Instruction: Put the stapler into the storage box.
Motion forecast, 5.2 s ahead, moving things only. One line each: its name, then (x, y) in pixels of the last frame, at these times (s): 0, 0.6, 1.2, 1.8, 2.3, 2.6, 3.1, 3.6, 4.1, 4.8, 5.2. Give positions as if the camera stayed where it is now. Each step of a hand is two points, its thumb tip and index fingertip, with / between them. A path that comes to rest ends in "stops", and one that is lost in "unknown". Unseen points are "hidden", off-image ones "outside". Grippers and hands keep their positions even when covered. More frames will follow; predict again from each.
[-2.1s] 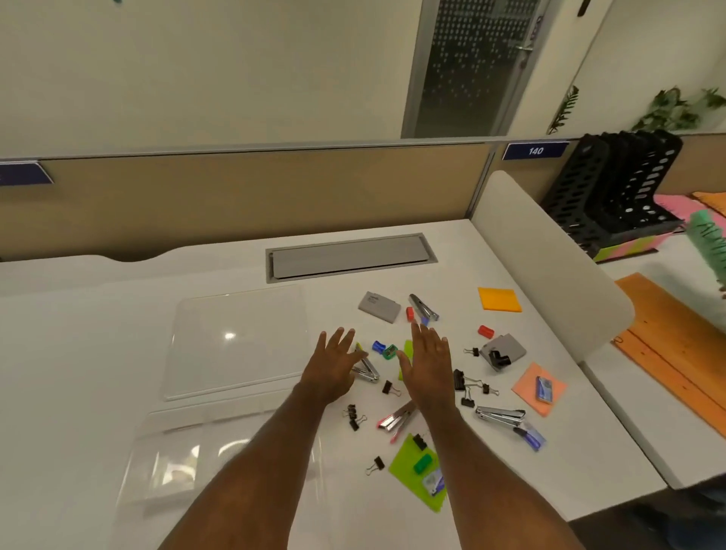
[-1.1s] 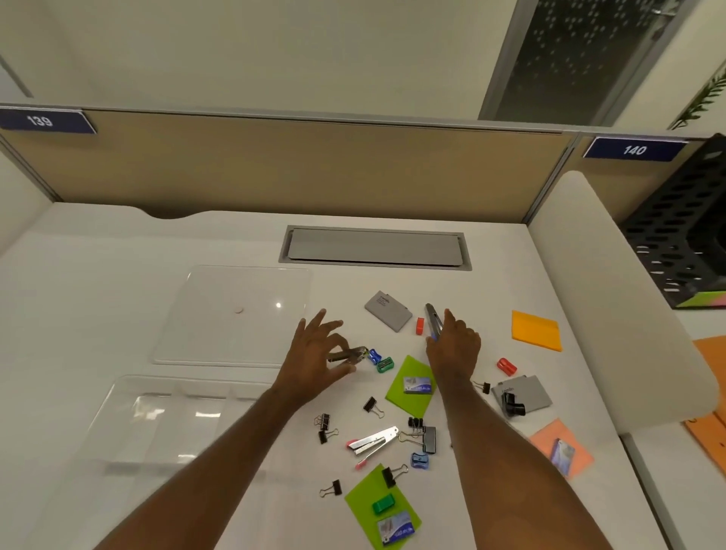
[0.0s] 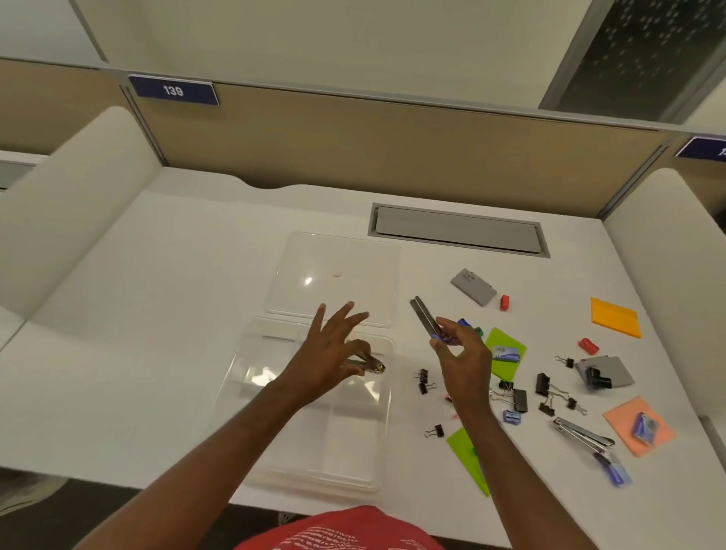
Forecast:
metal stapler with yellow-green tips: (368, 364) (361, 384) (361, 384) (361, 384) (361, 384) (361, 384) (361, 384) (361, 384) hidden hidden hidden
metal stapler with blue tips: (429, 321) (392, 363) (379, 367) (368, 372) (368, 372) (368, 372) (368, 372) (368, 372) hidden hidden hidden
metal stapler with pink tips: (468, 398) (468, 398) (468, 398) (468, 398) (468, 398) (477, 376) (498, 363) (473, 370) (399, 351) (359, 369) (359, 369)
metal stapler with black tips: (583, 435) (583, 435) (583, 435) (583, 435) (583, 435) (583, 435) (583, 435) (565, 427) (501, 382) (383, 370) (379, 379)
left hand: (364, 372)/(365, 354) (357, 365)/(361, 336) (385, 367)/(390, 336) (477, 400)/(470, 367) (471, 404)/(462, 381) (479, 387)/(472, 374) (510, 369)/(500, 358) (485, 378)/(478, 364) (404, 358)/(397, 344) (342, 360)/(341, 341) (342, 361)/(341, 331)
right hand: (433, 342)/(438, 320) (389, 380)/(390, 364) (438, 379)/(444, 364) (524, 399)/(521, 381) (557, 382)/(551, 365) (590, 367)/(585, 352) (596, 409)/(593, 394) (575, 434)/(560, 417) (492, 389)/(497, 371) (372, 353)/(378, 341) (374, 351)/(376, 338)

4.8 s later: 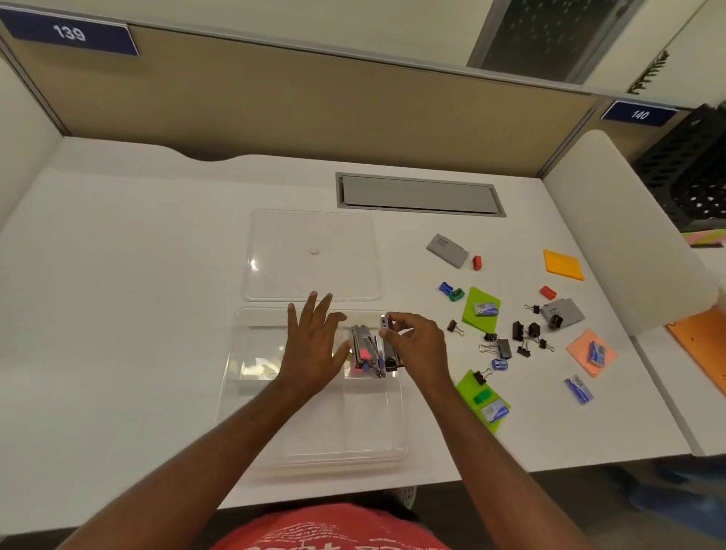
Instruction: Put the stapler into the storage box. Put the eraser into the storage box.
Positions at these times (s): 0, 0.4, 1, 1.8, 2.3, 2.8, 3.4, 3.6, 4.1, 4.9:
flat grey rectangular case: (447, 251) (447, 251) (447, 251) (447, 251) (447, 251) (457, 252) (476, 259) (484, 255) (459, 261) (326, 320)
flat grey rectangular case: (563, 313) (563, 313) (563, 313) (563, 313) (563, 313) (550, 313) (558, 314) (561, 315) (520, 276) (404, 288)
left hand: (348, 339)/(341, 320) (348, 341)/(341, 310) (403, 333)/(395, 297) (467, 318)/(463, 284) (457, 264)/(471, 240) (457, 262)/(459, 240) (469, 254)/(466, 250) (467, 249)/(466, 249) (431, 252)/(430, 254) (319, 308)/(323, 296)
right hand: (382, 328)/(385, 315) (381, 326)/(380, 312) (436, 331)/(445, 301) (524, 328)/(531, 301) (570, 308)/(569, 286) (565, 322)/(544, 293) (559, 328)/(562, 302) (565, 317)/(570, 307) (530, 270)/(537, 266) (415, 284)/(419, 267)

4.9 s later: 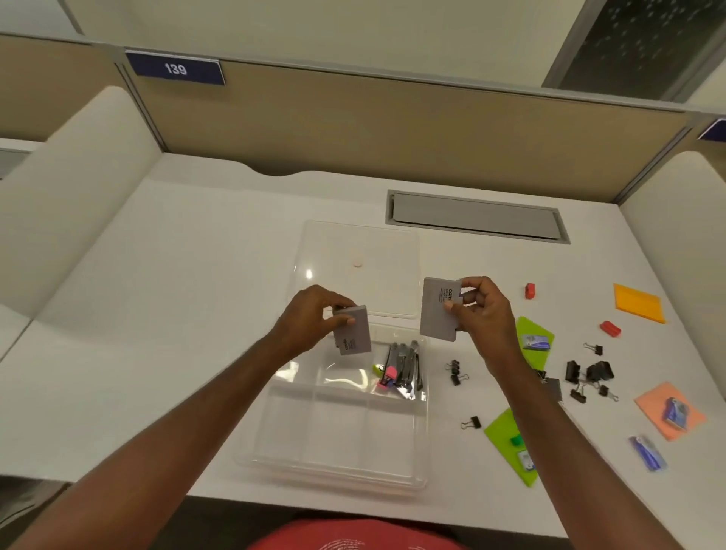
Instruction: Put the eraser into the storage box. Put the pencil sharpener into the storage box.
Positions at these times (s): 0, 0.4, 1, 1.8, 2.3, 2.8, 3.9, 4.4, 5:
flat grey rectangular case: (352, 330) (326, 365) (326, 365) hidden hidden hidden hidden hidden hidden
flat grey rectangular case: (440, 308) (407, 316) (349, 359) stops
blue pencil sharpener: (491, 314) (491, 314) (491, 314) (491, 314) (491, 314) hidden hidden hidden (475, 304)
green pencil sharpener: (502, 322) (502, 322) (502, 322) (502, 322) (502, 322) (502, 322) hidden hidden (481, 303)
left hand: (351, 319)/(356, 308) (349, 333)/(352, 321) (331, 318)/(336, 294) (436, 343)/(437, 305) (492, 356)/(501, 319) (495, 325)/(508, 312) (506, 322)/(500, 314) (492, 315)/(498, 312) (484, 305)/(479, 289)
right hand: (450, 304)/(456, 287) (414, 308)/(417, 285) (366, 343)/(359, 327) (495, 357)/(496, 328) (551, 372)/(554, 342) (605, 390)/(607, 360) (595, 352)/(590, 333) (612, 330)/(606, 317) (534, 292)/(532, 274)

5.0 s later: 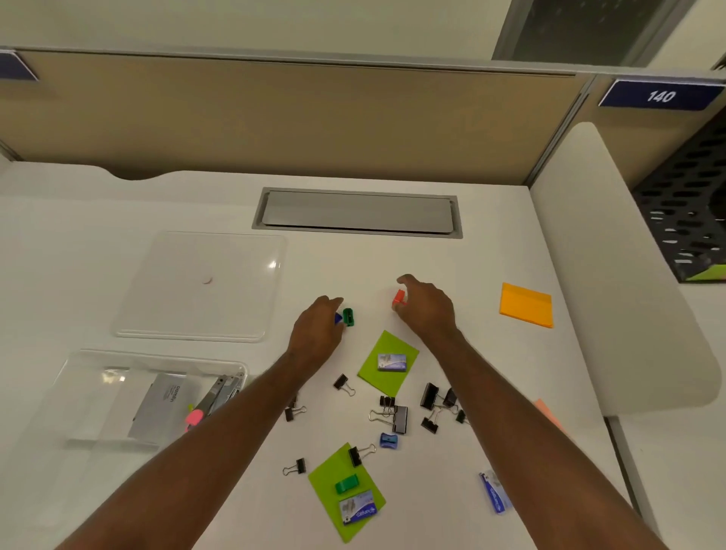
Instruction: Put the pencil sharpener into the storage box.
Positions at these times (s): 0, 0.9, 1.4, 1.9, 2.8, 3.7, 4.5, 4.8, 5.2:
blue pencil sharpener: (338, 319) (323, 335) (240, 370) (136, 373) (96, 418) stops
green pencil sharpener: (348, 316) (336, 331) (259, 359) (157, 362) (103, 385) stops
red pencil sharpener: (398, 298) (361, 327) (297, 348) (199, 361) (109, 372) stops
blue pencil sharpener: (389, 441) (389, 441) (389, 441) (389, 441) (389, 441) (389, 441) (389, 441) (389, 441) (353, 412)
left hand: (339, 322)/(338, 302) (341, 341)/(333, 317) (254, 377)/(246, 349) (140, 381)/(125, 355) (55, 393)/(43, 353) (229, 411)/(219, 346) (389, 458)/(382, 411) (386, 453)/(383, 419) (344, 422)/(342, 406)
right hand: (397, 303)/(400, 281) (359, 334)/(359, 312) (287, 364)/(285, 334) (167, 382)/(167, 351) (89, 368)/(97, 351) (258, 378)/(297, 330) (410, 402)/(442, 361) (422, 424)/(436, 384) (376, 460)/(373, 437)

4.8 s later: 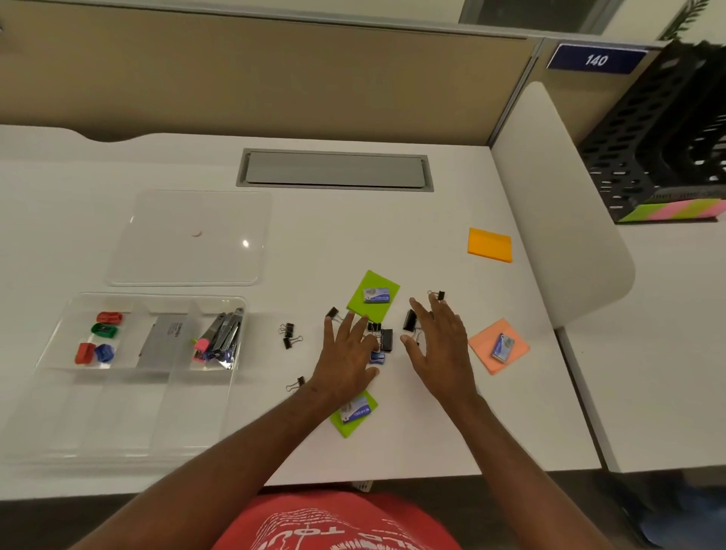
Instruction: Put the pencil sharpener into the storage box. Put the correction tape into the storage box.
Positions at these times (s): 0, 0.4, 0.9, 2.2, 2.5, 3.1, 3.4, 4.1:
blue pencil sharpener: (377, 357) (346, 332) (287, 335) (103, 340) stops
green pencil sharpener: (344, 392) (344, 392) (343, 386) (117, 329) stops
left hand: (375, 367)/(371, 341) (338, 339)/(336, 326) (282, 345)/(277, 333) (71, 338)/(48, 297) (120, 326)/(103, 278) (257, 329)/(249, 280) (310, 328)/(305, 283) (380, 302)/(393, 285)
right hand: (406, 333)/(416, 300) (369, 365)/(364, 347) (338, 386)/(335, 379) (96, 313)/(98, 275) (151, 308)/(162, 266) (281, 315)/(294, 279) (337, 322)/(351, 289) (472, 338)/(488, 307)

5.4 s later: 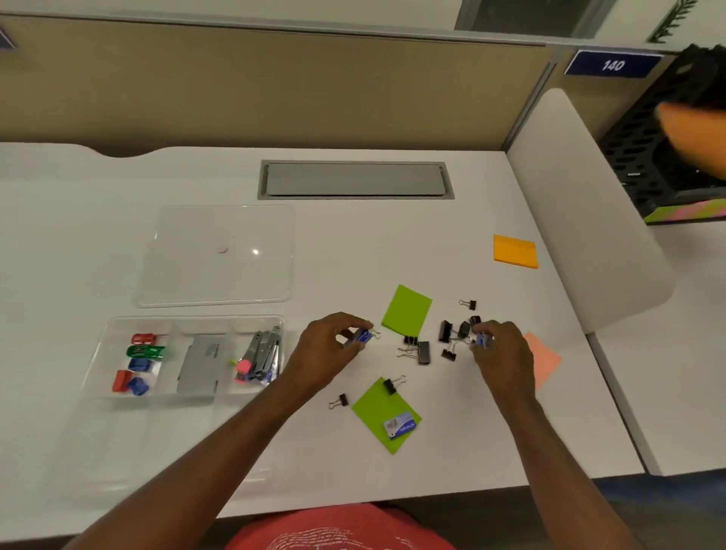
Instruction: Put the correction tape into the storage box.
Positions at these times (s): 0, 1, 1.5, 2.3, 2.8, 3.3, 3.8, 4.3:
eraser in blue and white sleeve: (362, 336) (241, 413) hidden hidden hidden hidden hidden hidden
eraser in blue and white sleeve: (481, 339) (248, 444) (248, 444) (248, 444) (248, 444) (248, 444) (248, 444) hidden
eraser in blue and white sleeve: (399, 425) (399, 425) (399, 425) (399, 425) (410, 419) (415, 410) (364, 395) (265, 415)
eraser in blue and white sleeve: (507, 397) (507, 397) (507, 397) (507, 397) (504, 390) (480, 351) (416, 331) (310, 364)
left hand: (359, 345)/(370, 328) (230, 371)/(240, 365) (301, 383)/(309, 371) (393, 438)/(433, 397) (404, 418)/(418, 399) (409, 421)/(416, 391) (367, 413)/(359, 375) (274, 434)/(254, 397)
right hand: (479, 348)/(476, 331) (268, 373)/(261, 361) (351, 358)/(346, 351) (490, 384)/(500, 356) (498, 398)/(504, 378) (476, 357)/(477, 344) (411, 339)/(410, 324) (308, 374)/(301, 356)

